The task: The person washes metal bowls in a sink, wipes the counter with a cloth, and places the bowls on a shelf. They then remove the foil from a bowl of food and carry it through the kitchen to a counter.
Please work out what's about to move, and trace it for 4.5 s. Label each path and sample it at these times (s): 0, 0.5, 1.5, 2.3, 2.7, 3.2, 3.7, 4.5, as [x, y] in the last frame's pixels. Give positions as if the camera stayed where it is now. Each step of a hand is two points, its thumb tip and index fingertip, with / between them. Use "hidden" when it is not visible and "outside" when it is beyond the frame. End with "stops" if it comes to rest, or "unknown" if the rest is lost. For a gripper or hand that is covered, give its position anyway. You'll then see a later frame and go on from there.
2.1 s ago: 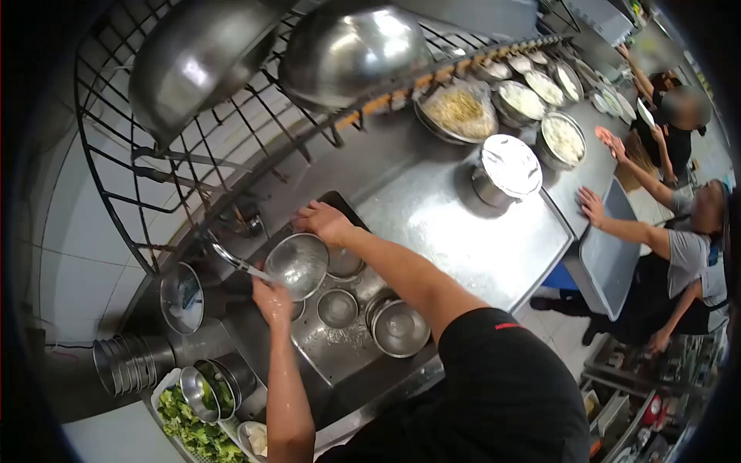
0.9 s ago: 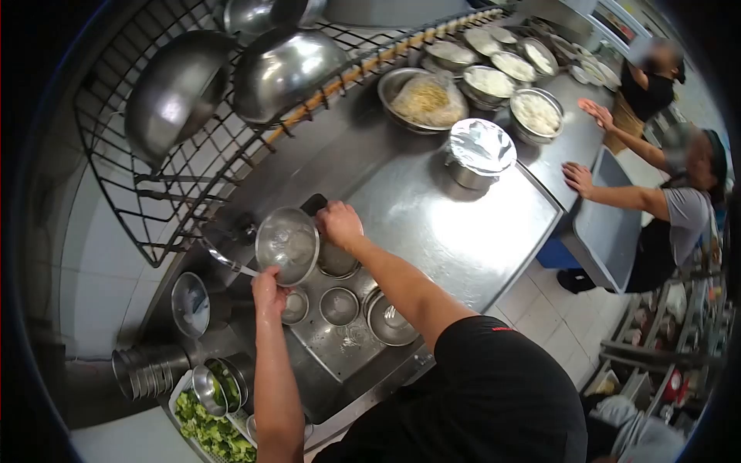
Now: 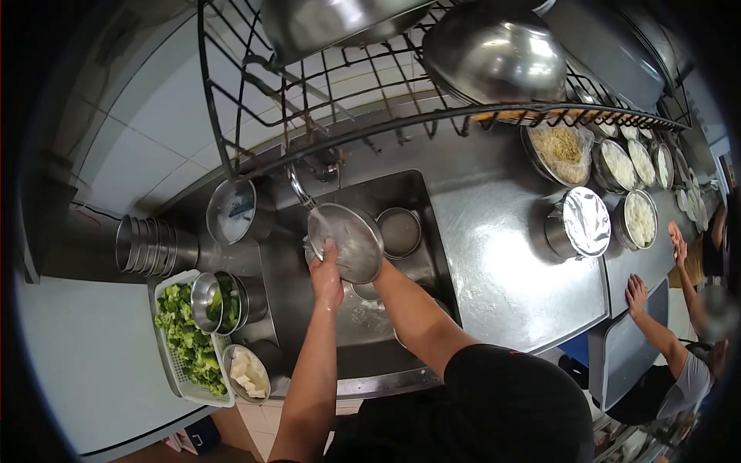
pink cloth: [330, 228] [308, 223] [282, 191] stops
steel bowl: [345, 243] [299, 270] [352, 225] [476, 179] [476, 179] [476, 179] [476, 179] hidden
steel bowl: [424, 322] [424, 322] [424, 322] [404, 312] [330, 230] [334, 233] [410, 199] [444, 165]
steel bowl: hidden hidden hidden [421, 325] [421, 325] [421, 325] [421, 325] [375, 253]
left hand: [327, 241]/[332, 238] [289, 279]/[292, 274] [320, 223]/[335, 210] [376, 316]/[375, 300] [303, 224]/[301, 221] [316, 230]/[314, 214] [364, 256]/[366, 257] [343, 255]/[342, 240]
right hand: [340, 227]/[323, 232] [307, 206]/[304, 212] [385, 232]/[374, 205] [432, 301]/[442, 285] [344, 244]/[335, 233] [361, 237]/[354, 210] [428, 220]/[414, 181] [389, 267]/[385, 259]

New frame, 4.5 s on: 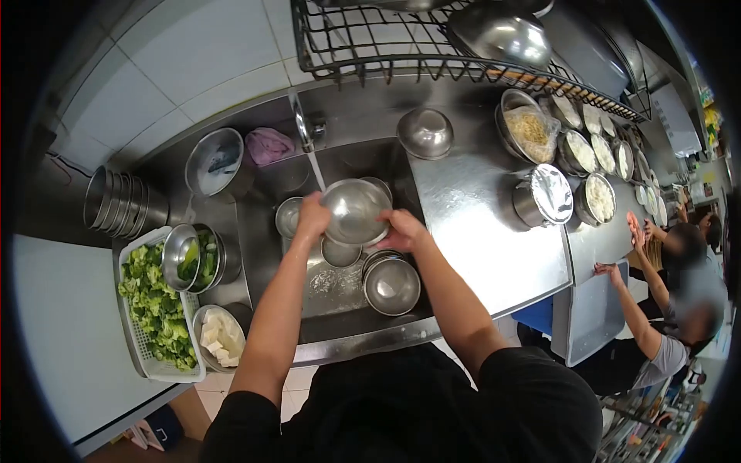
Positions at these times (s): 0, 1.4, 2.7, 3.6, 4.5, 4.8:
steel bowl: [354, 212] [316, 177] [446, 134] [446, 134] hidden hidden
steel bowl: [391, 286] [391, 286] [394, 275] [334, 201] [440, 134] [447, 138]
steel bowl: hidden hidden hidden [391, 285] [378, 288] [373, 281]
left hand: [327, 208]/[325, 195] [292, 196]/[291, 185] [376, 268]/[380, 251] [306, 199]/[306, 182] [361, 284]/[356, 278] [357, 276]/[353, 266]
right hand: [376, 217]/[370, 212] [345, 187]/[338, 191] [402, 204]/[409, 186] [366, 194]/[352, 170] [437, 165]/[432, 140] [374, 247]/[382, 234]

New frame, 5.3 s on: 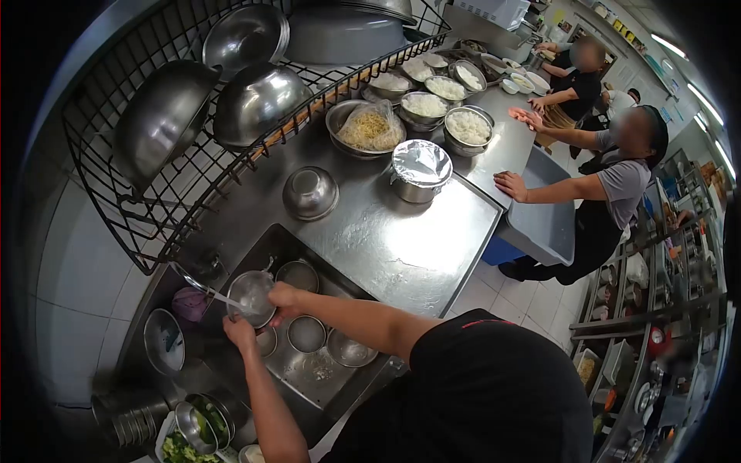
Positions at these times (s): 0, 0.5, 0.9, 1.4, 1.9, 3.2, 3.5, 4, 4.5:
steel bowl: [252, 299] [301, 253] [346, 237] stops
steel bowl: [352, 346] [352, 346] [347, 346] [261, 313] [263, 313] [301, 193] [307, 194] [307, 194] hidden
steel bowl: hidden hidden hidden [351, 342] [351, 342] [354, 339] [323, 320] [240, 318] [297, 200]
left hand: [236, 310]/[236, 309] [306, 315]/[290, 306] [331, 345]/[327, 341] [246, 327]/[244, 324] [246, 323]/[251, 328] [337, 347]/[332, 343] [302, 335]/[300, 330] [226, 313]/[228, 303] [340, 339]/[334, 323]
right hand: [264, 302]/[262, 305] [314, 251]/[281, 247] [327, 288]/[319, 272] [281, 317]/[278, 319] [281, 314]/[283, 319] [309, 217]/[292, 193] [315, 297]/[312, 281] [254, 297]/[231, 291] [305, 240]/[300, 222]

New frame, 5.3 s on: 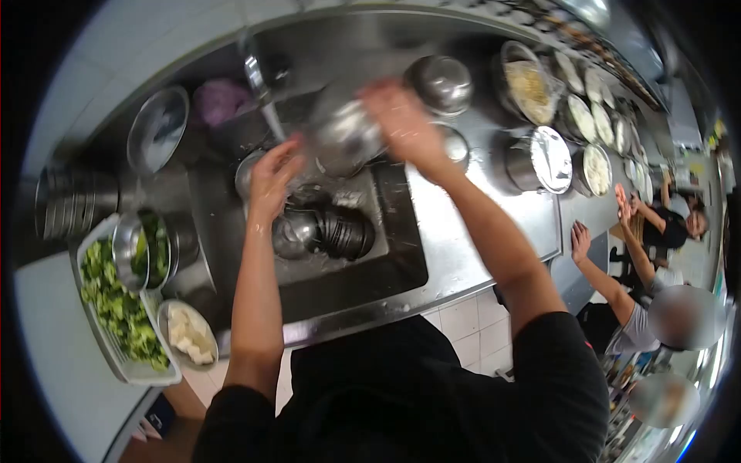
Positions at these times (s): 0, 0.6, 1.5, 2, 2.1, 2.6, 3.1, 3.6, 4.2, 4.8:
steel bowl: [346, 133] [446, 85] [446, 85] [446, 85] hidden hidden hidden hidden hidden hidden
steel bowl: hidden hidden [286, 163] [422, 73] [453, 81] [452, 85] hidden hidden hidden hidden
steel bowl: hidden hidden hidden [298, 167] [303, 163] [270, 157] [454, 81] [456, 85] hidden hidden
steel bowl: hidden hidden hidden hidden hidden hidden [303, 162] [267, 151] [455, 85] [462, 86]
steel bowl: hidden hidden hidden hidden hidden hidden hidden hidden [307, 157] [289, 163]
stack of small steel bowls: [343, 233] [321, 232] [333, 237] stops
left hand: [297, 160]/[294, 139] [282, 226]/[263, 221] [246, 156]/[249, 165] [279, 183]/[278, 171] [283, 188]/[284, 171] [235, 159]/[257, 153] [281, 185]/[279, 162] [225, 156]/[255, 154] [281, 175]/[284, 158] [265, 155]/[272, 159]
right hand: [392, 127]/[363, 91] [304, 244]/[313, 228] [309, 174]/[311, 160] [428, 92]/[430, 50] [438, 102]/[451, 68] [287, 167]/[299, 152] [441, 106]/[445, 71] [295, 159]/[299, 152] [442, 110]/[456, 76] [326, 150]/[331, 113]

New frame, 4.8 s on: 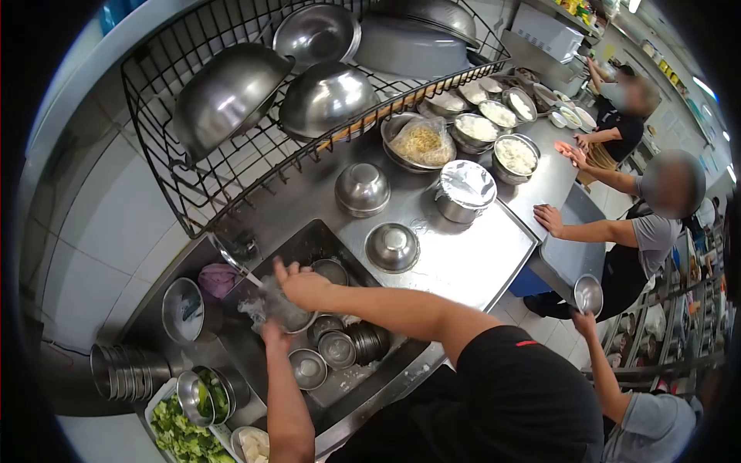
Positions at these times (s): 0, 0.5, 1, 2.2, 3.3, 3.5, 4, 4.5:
steel bowl: [286, 304] [294, 316] [358, 187] stops
steel bowl: hidden hidden hidden [278, 305] [289, 282] [390, 243] stops
steel bowl: hidden hidden hidden hidden [287, 317] [279, 304] [273, 289] [262, 302]
steel bowl: hidden hidden hidden hidden [488, 258] [488, 258] [415, 303] [302, 315]
left hand: [268, 306]/[275, 307] [275, 314]/[271, 317] [314, 324]/[304, 315] [253, 305]/[268, 306] [273, 319]/[279, 320] [270, 314]/[272, 314] [260, 299]/[263, 298] [246, 312]/[253, 313]
right hand: [300, 285]/[290, 260] [310, 320]/[307, 303] [361, 203]/[344, 182] [295, 304]/[298, 292] [316, 276]/[289, 247] [395, 266]/[385, 235] [439, 289]/[425, 275] [309, 316]/[307, 314]

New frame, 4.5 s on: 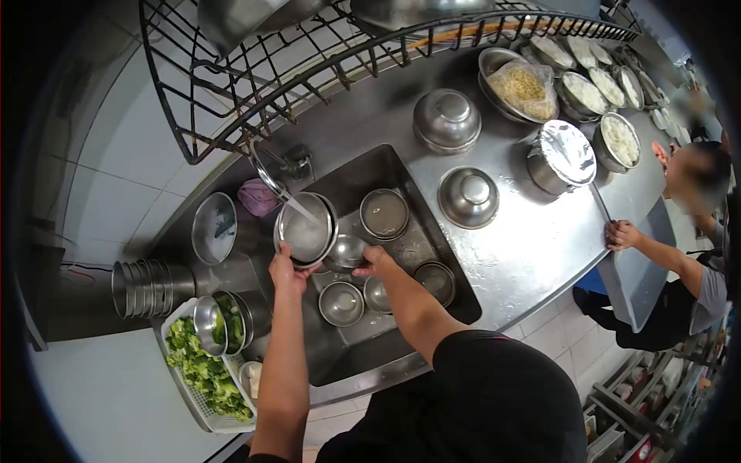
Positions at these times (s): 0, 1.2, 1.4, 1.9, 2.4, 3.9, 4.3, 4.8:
steel bowl: [304, 228] [343, 226] [405, 198] [469, 198] [469, 198] hidden hidden hidden
steel bowl: hidden hidden [342, 222] [321, 235] [315, 238] [470, 202] [470, 202] hidden
steel bowl: hidden hidden hidden hidden hidden [340, 243] [367, 228] [481, 194]
steel bowl: hidden hidden hidden hidden hidden hidden [329, 249] [349, 243]
left hand: [283, 239]/[292, 240] [311, 232]/[310, 230] [319, 232]/[320, 228] [301, 249]/[303, 245] [307, 257]/[311, 251] [303, 252]/[298, 238] [323, 267]/[307, 247] [332, 266]/[318, 236]
right hand: [356, 250]/[354, 247] [379, 232]/[360, 201] [433, 212]/[433, 178] [335, 228]/[336, 232] [324, 224]/[321, 201] [352, 244]/[360, 237] [381, 229]/[349, 208] [364, 240]/[378, 219]

